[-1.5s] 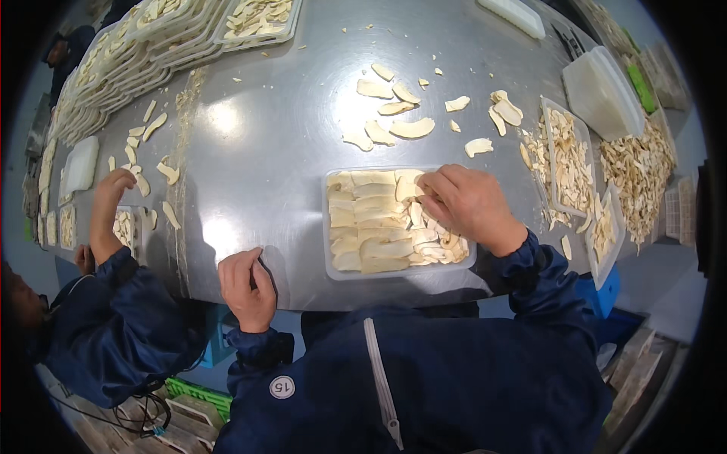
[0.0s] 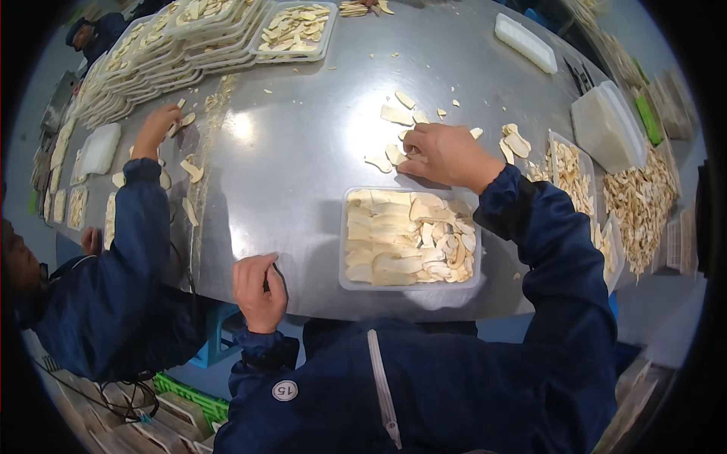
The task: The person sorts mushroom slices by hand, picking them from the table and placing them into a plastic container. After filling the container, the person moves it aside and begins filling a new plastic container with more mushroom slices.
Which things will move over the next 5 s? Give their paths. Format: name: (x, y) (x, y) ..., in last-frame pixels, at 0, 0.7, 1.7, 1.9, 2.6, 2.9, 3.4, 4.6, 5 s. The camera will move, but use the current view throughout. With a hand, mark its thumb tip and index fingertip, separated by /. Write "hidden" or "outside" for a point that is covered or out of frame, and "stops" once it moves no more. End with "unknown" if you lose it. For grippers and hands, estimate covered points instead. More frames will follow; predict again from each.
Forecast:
broad oval mushroom slice: (396, 115) (399, 116) (495, 234) (494, 234) (436, 224) stops
notched mushroom slice: (489, 176) (489, 176) (489, 176) (489, 176) (489, 176) (489, 176) (489, 176) (495, 200) (495, 195)
right hand: (413, 158)/(415, 146) (408, 127)/(410, 118) (489, 251)/(505, 238) (492, 249)/(506, 235) (443, 238)/(452, 216) (439, 238)/(447, 217) (469, 218)/(475, 199) (507, 206)/(508, 193) (502, 206)/(509, 198)

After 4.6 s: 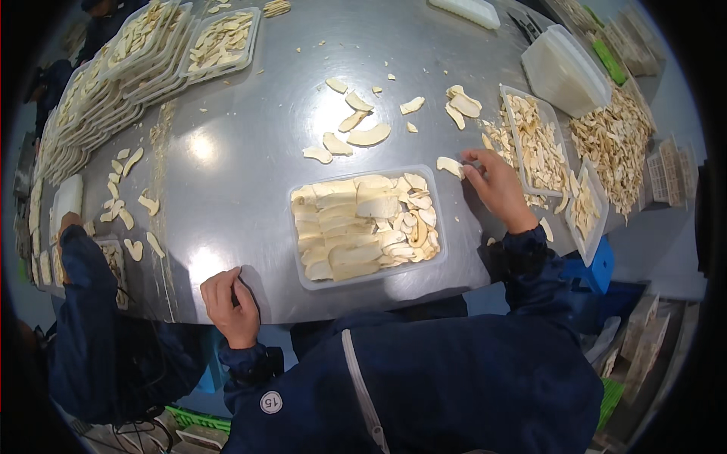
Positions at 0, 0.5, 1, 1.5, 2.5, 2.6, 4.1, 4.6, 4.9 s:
notched mushroom slice: (451, 167) (451, 162) (391, 214) (379, 218) (384, 214) stops
long curved mushroom slice: (369, 136) (369, 136) (369, 136) (369, 136) (366, 139) (367, 139) (437, 144) (465, 149) (462, 153)
right hand: (465, 171)/(464, 157) (460, 172)/(466, 162) (404, 221)/(409, 203) (392, 226)/(396, 209) (387, 140)/(381, 128) (384, 141)/(378, 128) (450, 153)/(460, 147) (472, 166)/(484, 152) (468, 165)/(482, 162)

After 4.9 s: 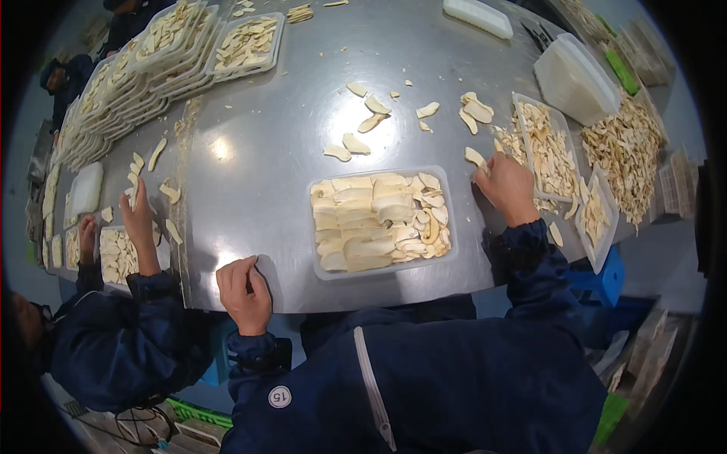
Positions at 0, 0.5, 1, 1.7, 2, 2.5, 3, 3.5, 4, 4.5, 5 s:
long curved mushroom slice: (476, 158) (432, 197) (428, 188) (443, 185) (443, 166) (441, 165) (478, 162) (478, 162) (478, 162) (478, 162) (470, 161)
left hand: (251, 271)/(253, 260) (251, 269)/(252, 258) (250, 271)/(252, 258) (249, 271)/(251, 258) (248, 269)/(250, 257) (261, 246)/(264, 231) (345, 185)/(365, 172) (368, 175)/(383, 162) (368, 176)/(384, 166) (367, 172)/(383, 162) (288, 198)/(303, 181)
right hand: (481, 169)/(495, 167) (463, 200)/(467, 192) (463, 177)/(459, 162) (463, 174)/(458, 172) (464, 180)/(460, 176) (452, 177)/(451, 147) (470, 188)/(452, 188) (460, 185)/(436, 187) (460, 182)/(434, 183) (460, 182)/(434, 183) (485, 171)/(479, 158)

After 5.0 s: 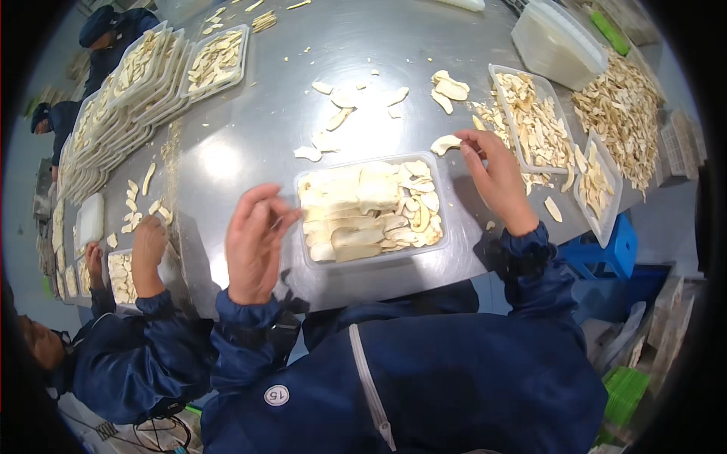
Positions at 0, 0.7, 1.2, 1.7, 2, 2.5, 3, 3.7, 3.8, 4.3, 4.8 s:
long curved mushroom slice: (446, 143) (456, 148) (385, 208) stops
narrow brown-edged mushroom slice: (338, 119) (338, 119) (338, 119) (338, 119) (338, 119) (339, 118) (389, 125) (458, 151) (461, 152) (393, 219) (390, 222)
left hand: (259, 206)/(274, 187) (227, 272)/(228, 263) (235, 271)/(237, 262) (237, 272)/(238, 263) stops
right hand: (464, 152)/(457, 139) (464, 156)/(473, 147) (405, 215)/(404, 196) (403, 214)/(405, 194) (439, 178)/(441, 163) (372, 122)/(364, 119) (396, 120)/(402, 120) (471, 164)/(478, 154) (475, 163)/(480, 154) (414, 225)/(414, 208) (410, 228)/(409, 212)

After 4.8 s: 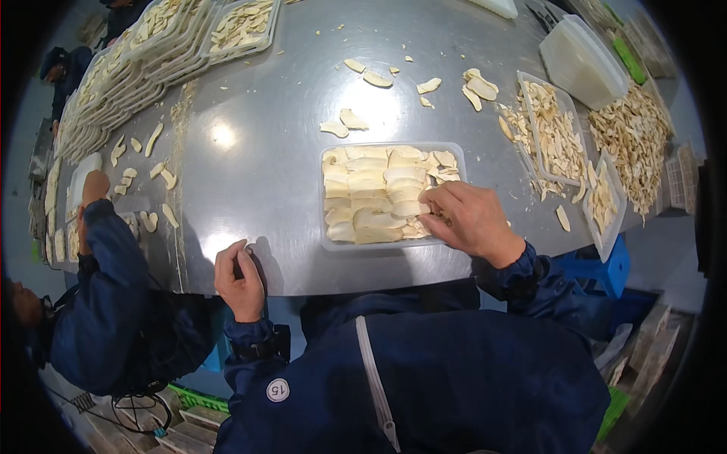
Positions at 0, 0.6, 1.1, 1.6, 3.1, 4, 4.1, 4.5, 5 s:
short curved mushroom slice: (377, 79) (377, 79) (373, 82) hidden (397, 94) stops
wide tapered mushroom slice: (353, 120) (353, 120) (353, 120) (359, 122) (483, 165) stops
small wavy mushroom slice: (428, 85) (428, 85) hidden hidden (427, 88) (503, 201) (501, 200) (498, 197) (434, 222)
right hand: (428, 218)/(430, 201) (431, 119)/(428, 110) (383, 84)/(383, 78) (377, 114)/(354, 115) (440, 92)/(432, 83) (507, 216)/(515, 201) (507, 215)/(514, 201) (503, 209)/(511, 202) (443, 228)/(451, 212)

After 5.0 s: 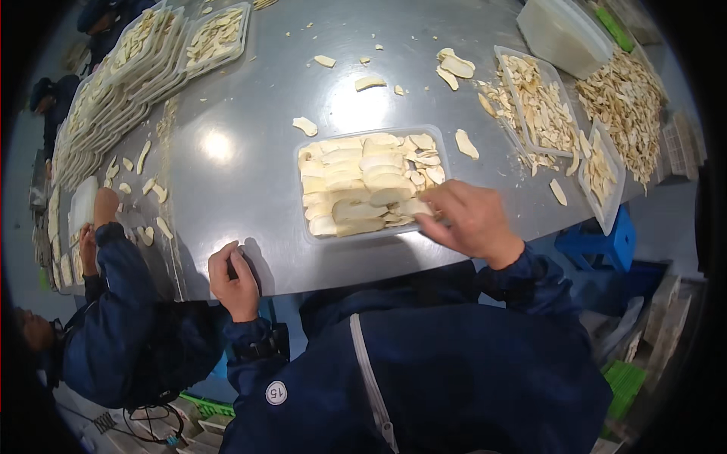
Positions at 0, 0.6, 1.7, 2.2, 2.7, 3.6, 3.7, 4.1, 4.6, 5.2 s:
small wavy mushroom slice: (417, 208) (390, 208) stops
straight oblong mushroom slice: (558, 192) (558, 192) hidden (529, 177) (486, 180) (480, 184) (480, 184) (395, 222) stops
left hand: (233, 254)/(233, 245) (234, 255)/(234, 246) (227, 254)/(227, 246) (227, 252)/(226, 243) (228, 253)/(227, 244) (234, 254)/(234, 246) (234, 254)/(234, 246) (236, 255)/(236, 246) (236, 255)/(237, 246) (265, 207)/(270, 189)
right hand: (428, 213)/(433, 196) (403, 216)/(406, 200) (541, 186)/(546, 178) (532, 189)/(527, 184) (502, 197)/(501, 183) (488, 198)/(495, 185) (484, 199)/(492, 185) (409, 231)/(409, 211) (419, 221)/(420, 203) (454, 197)/(454, 179)

